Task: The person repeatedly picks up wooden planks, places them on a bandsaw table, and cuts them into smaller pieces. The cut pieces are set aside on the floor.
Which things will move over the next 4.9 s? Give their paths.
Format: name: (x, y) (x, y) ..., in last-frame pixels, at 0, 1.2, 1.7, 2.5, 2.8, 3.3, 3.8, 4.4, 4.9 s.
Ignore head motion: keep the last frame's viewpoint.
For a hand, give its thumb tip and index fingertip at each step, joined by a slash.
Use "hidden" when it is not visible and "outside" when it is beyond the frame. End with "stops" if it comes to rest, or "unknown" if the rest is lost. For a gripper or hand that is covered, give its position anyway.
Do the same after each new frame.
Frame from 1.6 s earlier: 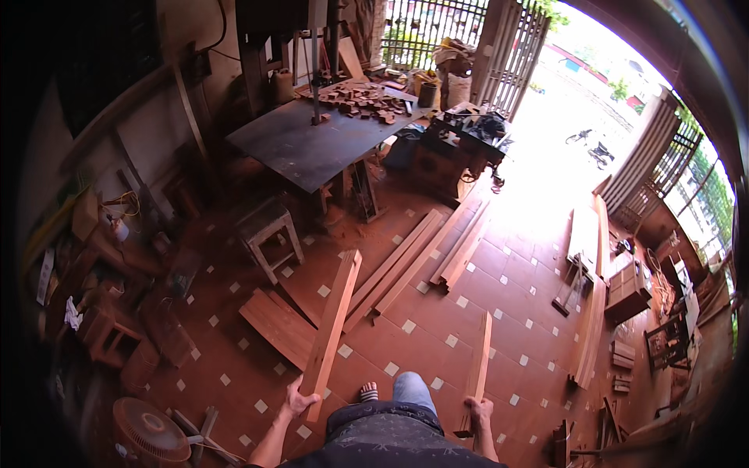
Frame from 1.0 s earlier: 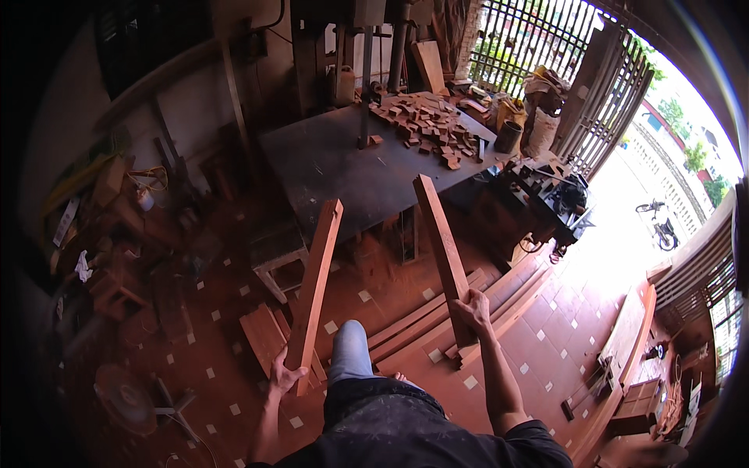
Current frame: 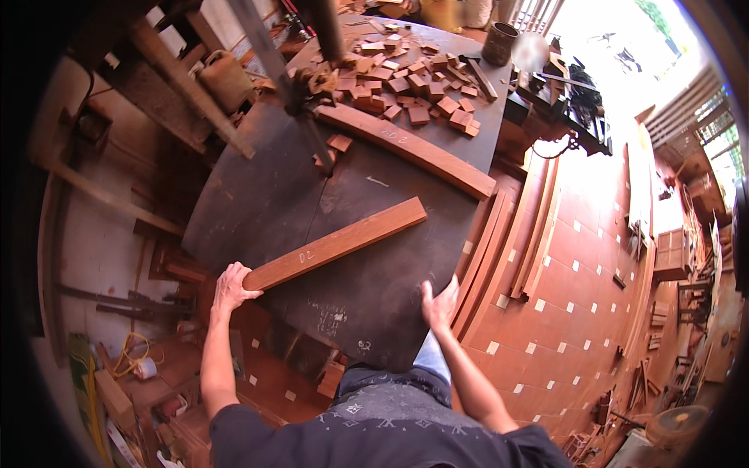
reddish wooden plank with slotted ends: (335, 246) (339, 221) (334, 233) (276, 208) (253, 205) (260, 205) (275, 178) (284, 163) (284, 161)
left hand: (260, 294)/(249, 275) (264, 264)/(254, 245) (269, 268)/(260, 247) (221, 202)/(211, 176) (193, 203)/(197, 187) (256, 222)/(252, 192) (265, 184)/(258, 165) (271, 168)/(266, 151) (272, 166)/(266, 149)
right hand: (428, 281)/(454, 273) (435, 277)/(453, 290) (442, 275)/(461, 289) (443, 291)/(460, 295) (361, 269)/(377, 259) (347, 256)/(357, 250) (340, 220)/(347, 210) (349, 203)/(355, 199) (351, 200)/(357, 198)

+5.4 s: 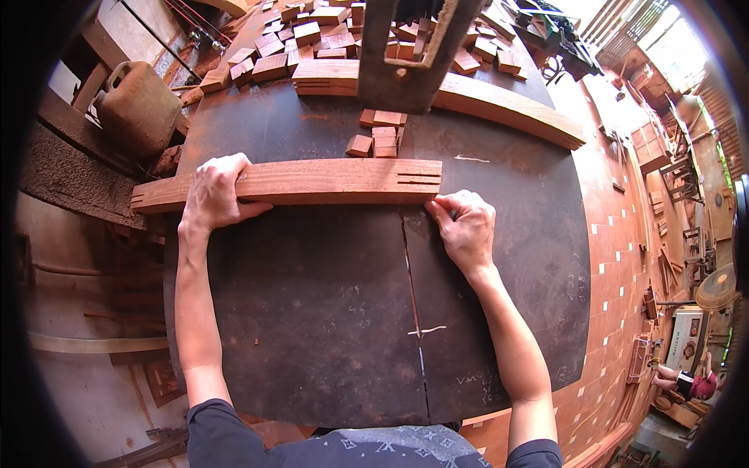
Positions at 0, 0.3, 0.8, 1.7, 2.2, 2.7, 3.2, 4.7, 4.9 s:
reddish wooden plank with slotted ends: (288, 183) (287, 183) (284, 179) (283, 174) (281, 173) (281, 170) (281, 168) (281, 170) (279, 164)
left hand: (265, 201)/(244, 175) (262, 200)/(245, 173) (267, 198)/(246, 169) (265, 192)/(246, 163) (269, 189)/(246, 163) (271, 187)/(247, 161) stops
right hand: (429, 204)/(435, 198) (430, 203)/(437, 196) (429, 201)/(435, 195) (428, 197)/(434, 191) (428, 195)/(434, 188) (428, 191)/(433, 185) (428, 188)/(433, 182) stops

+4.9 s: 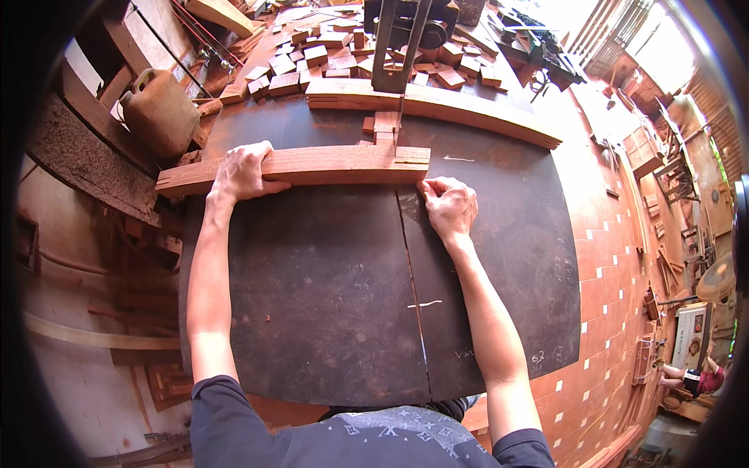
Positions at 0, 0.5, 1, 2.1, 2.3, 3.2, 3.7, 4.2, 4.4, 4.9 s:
reddish wooden plank with slotted ends: (294, 165) (285, 168) (287, 164) (287, 162) (286, 162) (288, 161) (288, 160) (285, 159) (280, 164) (277, 230)
left hand: (282, 184)/(265, 158) (269, 186)/(253, 159) (271, 181)/(255, 155) (270, 179)/(255, 153) (270, 180)/(255, 153) (272, 178)/(256, 152) (271, 176)/(255, 151) (272, 176)/(256, 150) (271, 179)/(256, 154) (273, 243)/(256, 217)
right hand: (422, 183)/(426, 182) (407, 186)/(412, 185) (408, 182)/(414, 182) (408, 179)/(415, 180) (408, 181)/(413, 181) (410, 178)/(415, 177) (409, 177)/(415, 178) (408, 175)/(415, 178) (411, 185)/(420, 186) (416, 169)/(429, 137)

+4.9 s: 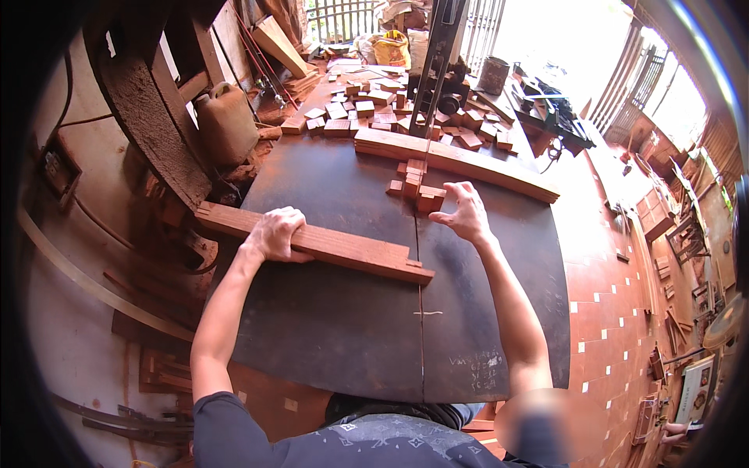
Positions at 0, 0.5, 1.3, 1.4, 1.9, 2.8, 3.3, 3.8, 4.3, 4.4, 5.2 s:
reddish wooden plank with slotted ends: (314, 242) (317, 250) (483, 247) (483, 245) (487, 227) (484, 219) stops
left hand: (308, 252)/(299, 228) (315, 263)/(301, 239) (381, 257)/(378, 245) (382, 254)/(378, 246) (392, 227)/(388, 223) (391, 219)/(388, 216) stops
right hand: (434, 212)/(447, 187) (462, 178)/(478, 158) (490, 268)/(510, 229) (480, 264)/(505, 230) (484, 244)/(509, 219) (483, 238)/(509, 214) stops

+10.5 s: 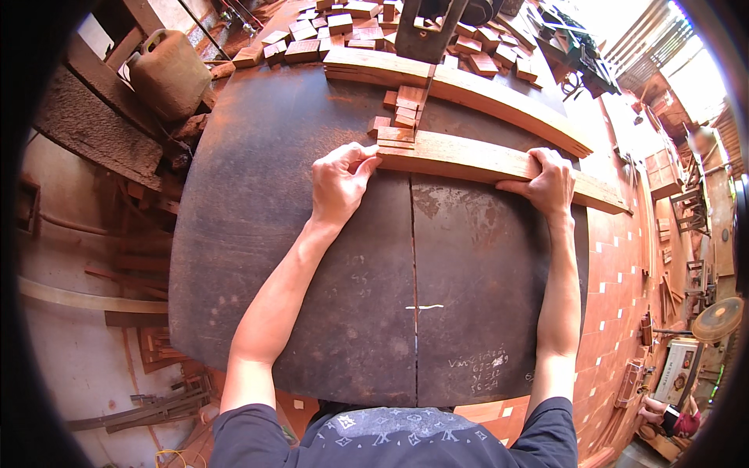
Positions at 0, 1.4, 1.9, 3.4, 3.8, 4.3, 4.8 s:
reddish wooden plank with slotted ends: (501, 165) (511, 163) (512, 162) (513, 163) (515, 163) (512, 223) (524, 259)
left hand: (375, 157)/(373, 150) (396, 156)/(390, 152) (395, 157)/(391, 152) (395, 152)/(380, 154) (396, 154)/(377, 160) (401, 268)/(393, 224) (407, 319)/(414, 302)
right hand: (497, 184)/(531, 155) (512, 183)/(542, 153) (511, 183)/(541, 152) (509, 182)/(541, 151) (508, 182)/(540, 152) (511, 241)/(538, 202) (482, 296)/(480, 279)

